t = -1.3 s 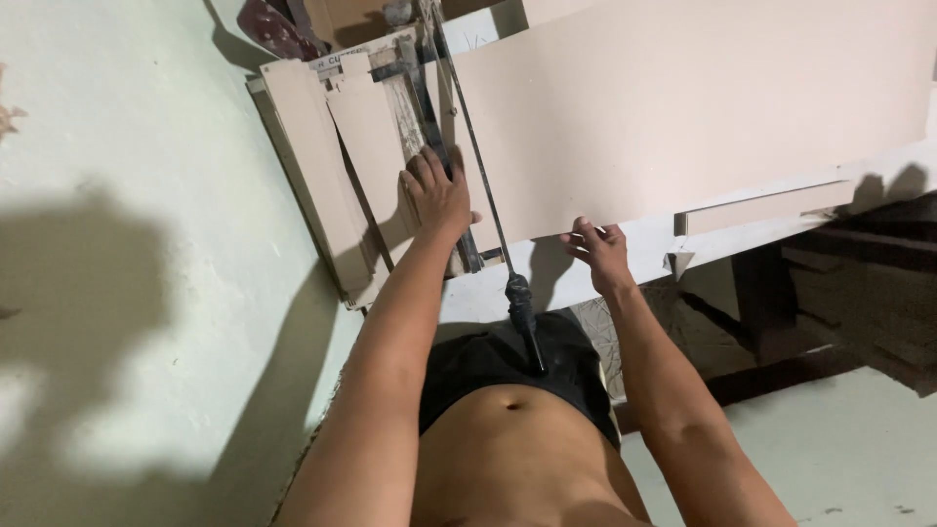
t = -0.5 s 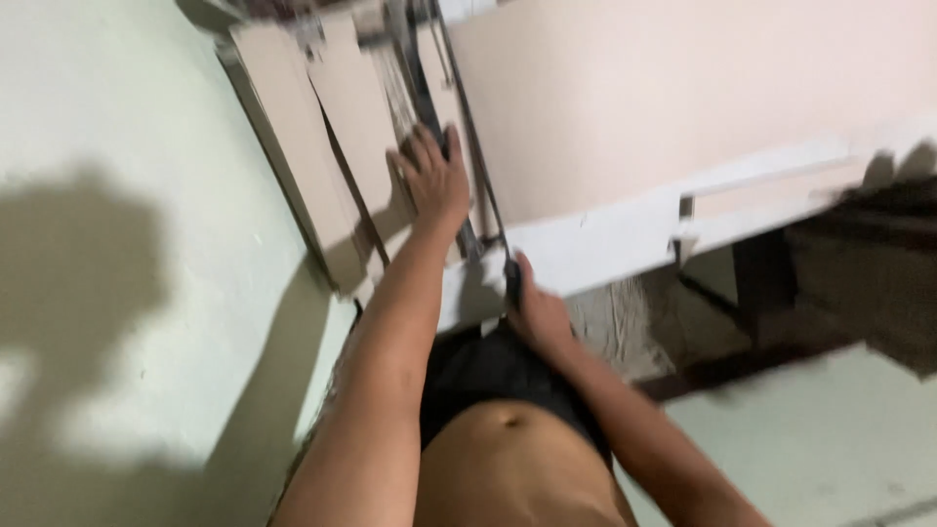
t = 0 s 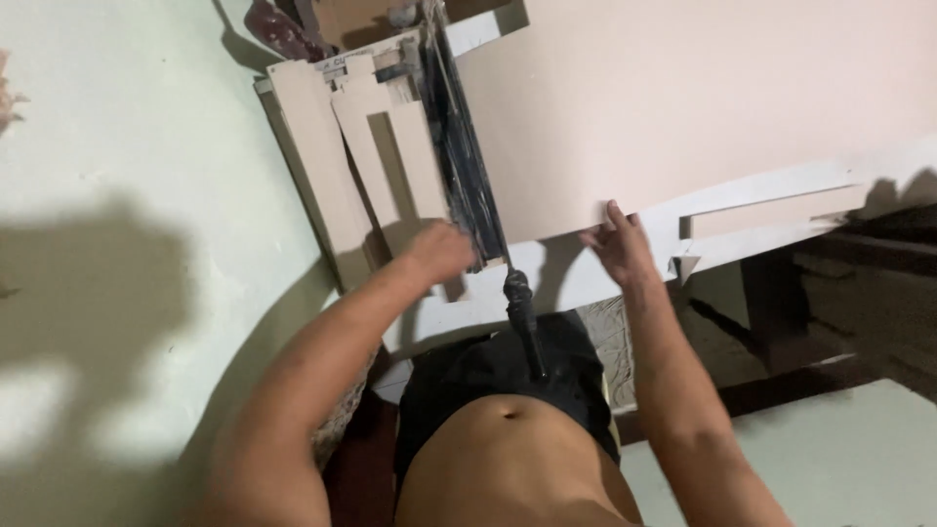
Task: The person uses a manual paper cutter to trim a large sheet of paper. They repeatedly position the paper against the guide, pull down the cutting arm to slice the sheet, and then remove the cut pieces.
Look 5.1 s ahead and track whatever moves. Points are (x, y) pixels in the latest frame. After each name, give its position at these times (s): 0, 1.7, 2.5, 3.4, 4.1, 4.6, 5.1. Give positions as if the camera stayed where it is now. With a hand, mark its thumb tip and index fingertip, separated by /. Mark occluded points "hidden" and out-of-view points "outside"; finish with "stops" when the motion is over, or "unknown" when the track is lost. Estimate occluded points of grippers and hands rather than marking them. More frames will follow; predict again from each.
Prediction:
large beige paper sheet: (688, 102) (671, 109) (660, 107) (674, 100) (636, 112) (638, 105) (638, 105)
beige paper strip: hidden hidden hidden hidden hidden (465, 152) (456, 172)
left hand: (457, 258)/(452, 267) (467, 249)/(460, 251) (470, 216)/(450, 150) (457, 252)/(453, 255) (475, 216)/(447, 151) (469, 217)/(453, 145) (485, 235)/(485, 239)
right hand: (610, 203)/(622, 216) (601, 207)/(620, 222) (529, 241)/(541, 236) (598, 215)/(630, 214) (577, 212)/(577, 218) (508, 296)/(517, 259) (587, 211)/(608, 217)

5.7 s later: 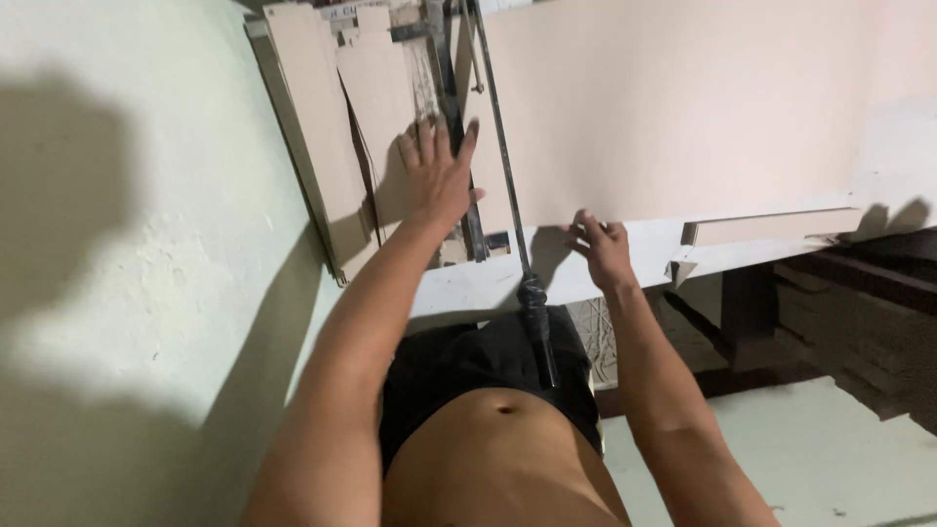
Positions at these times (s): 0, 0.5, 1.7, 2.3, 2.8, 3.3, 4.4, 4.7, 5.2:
large beige paper sheet: (659, 105) (662, 113) (690, 131) (650, 119) (662, 127) (662, 127) (662, 127) (662, 127) (658, 116)
black-handled cutter arm: (520, 237) (515, 230) (515, 236) (515, 236) (510, 217) (513, 230) (514, 227) (517, 227) (518, 236)
beige paper strip: hidden hidden hidden hidden (482, 125) (472, 162) (400, 143) (400, 143) hidden
beige paper strip: hidden hidden hidden hidden hidden hidden hidden (488, 132) (430, 156)
left hand: (478, 193)/(474, 130) (463, 188)/(469, 115) (427, 228)/(445, 222) (489, 206)/(474, 131) (480, 203)/(478, 123) (493, 231)/(487, 236) (476, 203)/(476, 119) (487, 208)/(480, 130) (460, 242)/(458, 243)
right hand: (584, 212)/(578, 222) (503, 312)/(532, 261) (611, 226)/(616, 236) (573, 218)/(566, 230) (511, 293)/(527, 255) (601, 228)/(619, 227) (504, 315)/(536, 261) (513, 303)/(533, 264) (620, 208)/(626, 221)

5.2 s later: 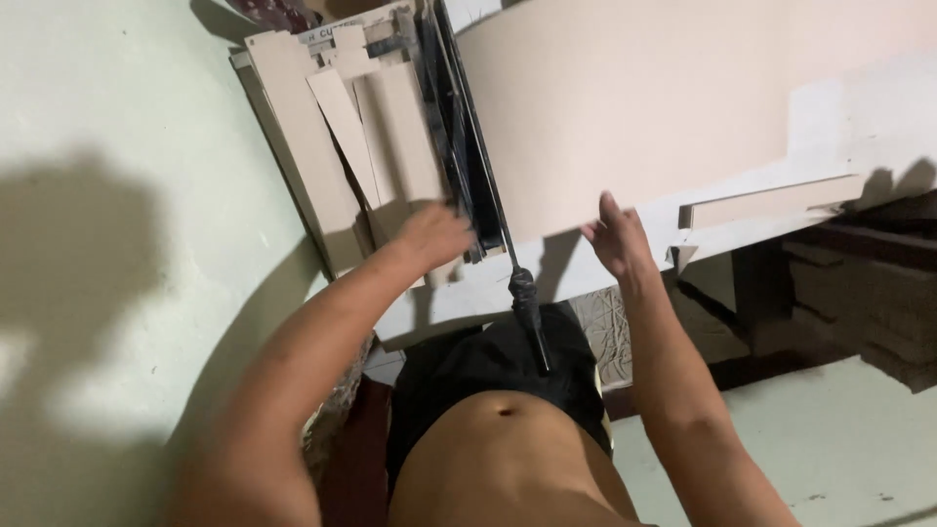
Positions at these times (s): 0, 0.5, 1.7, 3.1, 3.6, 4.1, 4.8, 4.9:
large beige paper sheet: (630, 102) (599, 111) (610, 117) hidden (686, 68) (709, 86) (623, 138) (624, 127)
beige paper strip: (416, 164) (386, 146) (386, 146) hidden hidden hidden hidden hidden
beige paper strip: hidden hidden (461, 126) (383, 127) (384, 137) stops
left hand: (451, 244)/(450, 246) (470, 194)/(458, 130) (475, 194)/(482, 167) (405, 153)/(353, 125) (406, 193)/(360, 173) (419, 204)/(368, 172) (464, 235)/(460, 194) (465, 223)/(464, 179)
right hand: (606, 197)/(615, 210) (569, 212)/(567, 219) (513, 315)/(544, 261) unknown

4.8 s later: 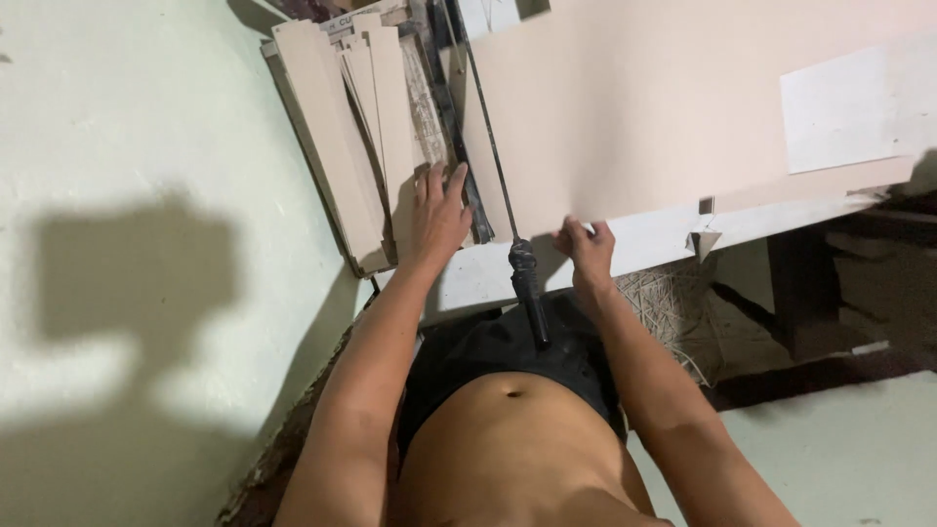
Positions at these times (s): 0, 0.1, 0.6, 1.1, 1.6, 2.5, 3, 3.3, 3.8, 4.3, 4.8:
large beige paper sheet: (622, 105) (623, 94) (600, 92) (570, 76) (570, 76) (611, 88) (610, 94) (586, 99) (586, 99) (596, 84) (593, 95)
beige paper strip: hidden hidden hidden hidden (468, 121) (371, 157) (362, 135) stops
beige paper strip: hidden hidden hidden hidden hidden hidden hidden hidden (466, 111) (422, 137) (372, 106)
left hand: (467, 208)/(463, 167) (468, 197)/(466, 152) (477, 177)/(455, 112) (475, 175)/(458, 94) (504, 166)/(499, 155) (431, 193)/(440, 182) (483, 179)/(461, 124) (478, 188)/(459, 103) (463, 180)/(462, 104) (446, 222)/(444, 230) (475, 171)/(460, 123)
right hand: (569, 216)/(575, 214) (564, 202)/(570, 200) (555, 184)/(556, 200) (516, 282)/(528, 231) (537, 208)/(536, 211) (602, 177)/(608, 190) (566, 188)/(568, 187) (538, 190)/(538, 211) (508, 277)/(524, 232) (599, 171)/(609, 183) (564, 186)/(566, 192)

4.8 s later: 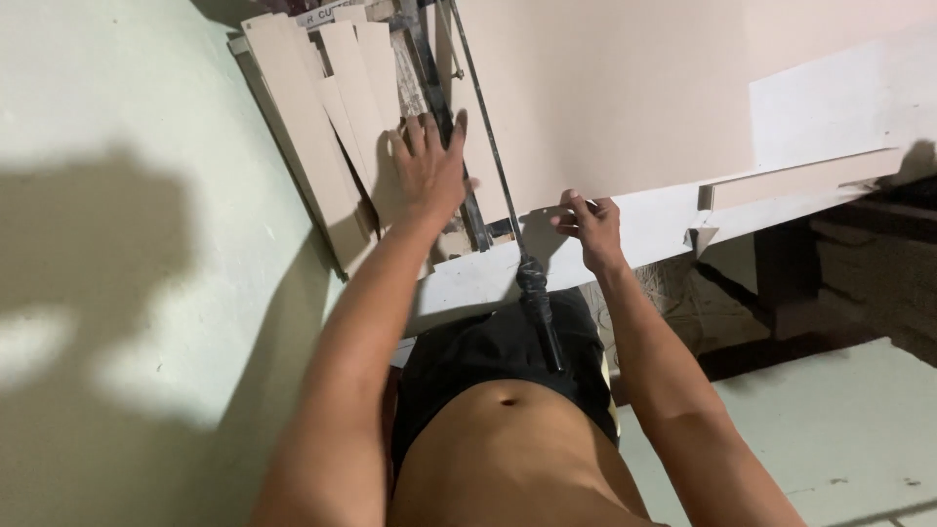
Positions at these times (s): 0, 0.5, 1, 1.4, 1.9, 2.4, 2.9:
large beige paper sheet: (600, 95) (588, 95) (588, 95) (592, 109) (577, 99) stops
black-handled cutter arm: (512, 220) (509, 215) (512, 222) (512, 222) (512, 222) (503, 196) (513, 220)
beige paper strip: hidden hidden (469, 133) (392, 137) (380, 112) stops
beige paper strip: hidden hidden hidden hidden hidden (469, 114) (442, 145)
left hand: (477, 181)/(460, 129) (464, 182)/(456, 109) (467, 163)/(474, 151) (422, 212)/(430, 207) (477, 191)/(451, 147) (479, 188)/(459, 105) (471, 237)/(465, 240)
right hand: (569, 191)/(569, 195) (511, 296)/(530, 246) (562, 244)/(565, 236) (596, 204)/(610, 210) (566, 190)/(555, 214) (520, 281)/(526, 238) (592, 194)/(617, 194)

